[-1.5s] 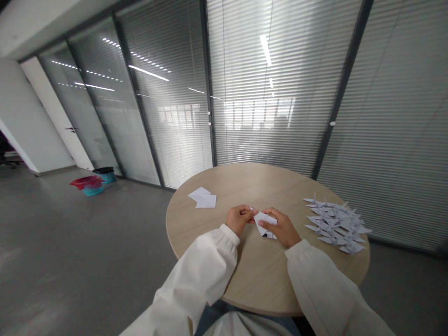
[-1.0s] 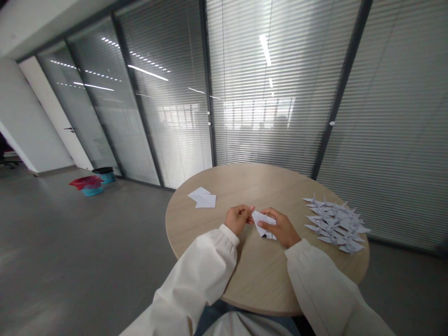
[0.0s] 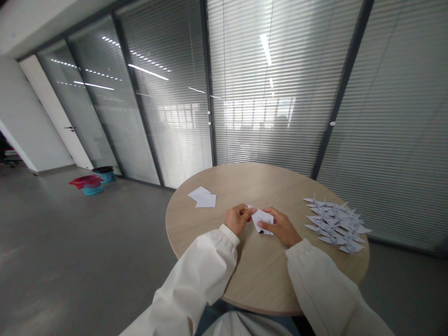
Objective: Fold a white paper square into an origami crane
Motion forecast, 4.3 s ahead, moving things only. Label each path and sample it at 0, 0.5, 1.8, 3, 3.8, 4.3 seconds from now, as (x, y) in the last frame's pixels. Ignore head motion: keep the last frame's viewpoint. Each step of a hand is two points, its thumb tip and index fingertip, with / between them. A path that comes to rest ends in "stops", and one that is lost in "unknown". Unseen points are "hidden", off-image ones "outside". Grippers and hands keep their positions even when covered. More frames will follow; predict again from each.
white printed origami paper: (263, 220) (262, 217) (262, 213) (263, 213) (264, 212) (262, 210)
left hand: (255, 209)/(251, 217) (257, 211)/(254, 217) (261, 214)/(257, 218) (259, 213)/(256, 222) (259, 213)/(256, 226) (257, 210)/(253, 222)
right hand: (259, 224)/(260, 214) (260, 223)/(262, 213) (261, 220)/(263, 212) (269, 211)/(267, 212) stops

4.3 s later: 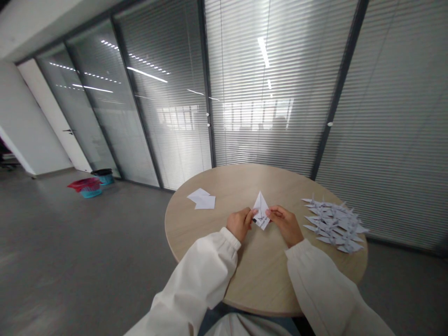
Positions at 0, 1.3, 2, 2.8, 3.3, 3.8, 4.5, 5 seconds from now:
white printed origami paper: (261, 211) (262, 210) (260, 210) (262, 220) (263, 220) (259, 216) (261, 224) (259, 227)
left hand: (255, 212)/(253, 224) (261, 217)/(255, 209) (252, 209)/(254, 203) (260, 220)/(260, 211) (259, 219)/(260, 213) (255, 212)/(255, 213) (259, 217)/(258, 218) (259, 217)/(260, 218)
right hand: (268, 211)/(266, 212) (269, 211)/(268, 212) (266, 213)/(263, 215) (264, 217)/(265, 218) (268, 220)/(265, 217) (266, 217)/(262, 212) (268, 217)/(267, 202) (266, 218)/(262, 213)

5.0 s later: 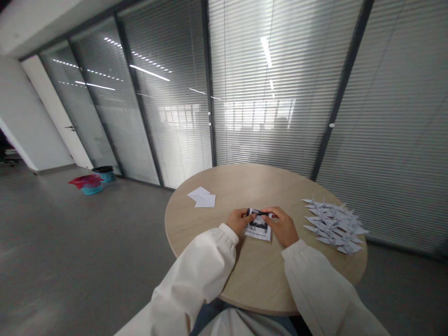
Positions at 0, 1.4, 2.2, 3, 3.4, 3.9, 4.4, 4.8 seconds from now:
white printed origami paper: (258, 225) (259, 223) (260, 223) (256, 225) (258, 225) (260, 233) (260, 238) (260, 238)
left hand: (258, 216)/(259, 217) (247, 203)/(254, 216) (255, 211)/(259, 216) (256, 210)/(254, 217) (257, 212)/(257, 214) stops
right hand: (265, 216)/(262, 211) (266, 215)/(262, 213) (267, 214)/(262, 211) (259, 220)/(254, 213) (263, 213)/(259, 215) (257, 223)/(258, 228) (257, 224)/(258, 231) (258, 224)/(260, 232)

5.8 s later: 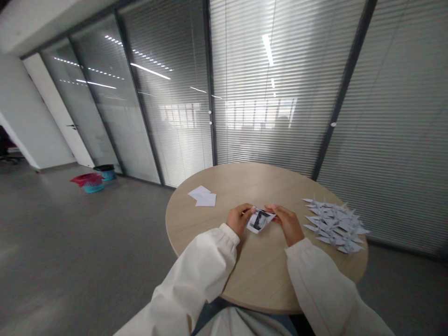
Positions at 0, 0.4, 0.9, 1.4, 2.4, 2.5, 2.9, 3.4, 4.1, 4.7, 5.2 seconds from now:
white printed origami paper: (260, 220) (257, 221) (256, 224) (256, 219) (257, 227) (256, 229) (257, 233) (259, 235) (261, 236) (261, 233) (267, 218)
left hand: (255, 210)/(257, 212) (257, 212)/(256, 213) (259, 214)/(258, 214) (251, 203)/(255, 210) (261, 217)/(258, 218) (262, 218)/(258, 218) (263, 220)/(259, 223) (266, 225)/(262, 227) (267, 225)/(261, 230) (266, 223)/(262, 225) (267, 226)/(265, 213)
right hand: (274, 207)/(266, 207) (262, 216)/(259, 215) (261, 218)/(259, 219) (265, 215)/(263, 216) (262, 218)/(261, 220) (261, 220)/(260, 220) (263, 216)/(261, 217) (264, 215)/(262, 219) (262, 218)/(260, 221) (264, 215)/(264, 220) (275, 205)/(274, 209)

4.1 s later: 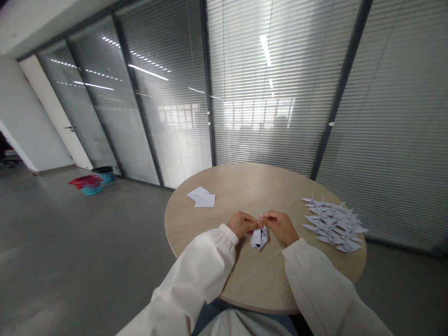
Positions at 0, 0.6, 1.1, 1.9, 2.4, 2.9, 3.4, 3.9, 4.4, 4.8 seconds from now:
white printed origami paper: (260, 236) (260, 233) (266, 218) (257, 224) (256, 225) (256, 225) (255, 228) (254, 229) (256, 222) (257, 225)
left hand: (265, 225)/(260, 230) (264, 224)/(261, 225) (266, 227)/(264, 214) (257, 215)/(254, 217) (257, 216)/(255, 221) (258, 213)/(259, 217) (260, 216)/(258, 217) (257, 210)/(256, 220) unknown
right hand: (261, 218)/(258, 221) (263, 215)/(263, 220) (274, 206)/(272, 209) (262, 215)/(260, 217) (260, 220)/(259, 219) (260, 220)/(260, 219) (259, 222)/(257, 221) (258, 223)/(258, 225) (262, 216)/(262, 218) (262, 216)/(261, 218)

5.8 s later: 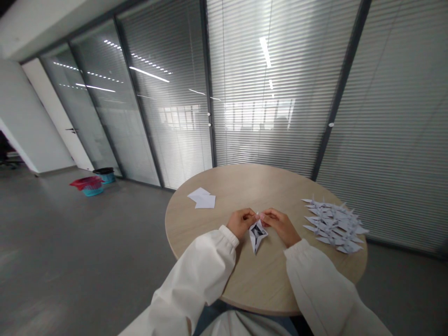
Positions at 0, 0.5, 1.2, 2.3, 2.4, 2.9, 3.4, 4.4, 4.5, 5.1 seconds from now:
white printed origami paper: (258, 233) (261, 238) (261, 236) (261, 214) (261, 211) (260, 206) stops
left hand: (260, 217)/(257, 222) (265, 225)/(262, 230) (264, 222)/(261, 230) (256, 211)/(254, 207) (254, 209)/(254, 203) (254, 209)/(254, 203) (251, 207)/(251, 203) (245, 204)/(246, 202) stops
right hand: (261, 216)/(260, 218) (263, 217)/(262, 221) (263, 215)/(262, 219) (274, 207)/(274, 208) (274, 207)/(275, 208) (272, 208)/(271, 205) (268, 211)/(268, 205) (273, 208)/(272, 204) stops

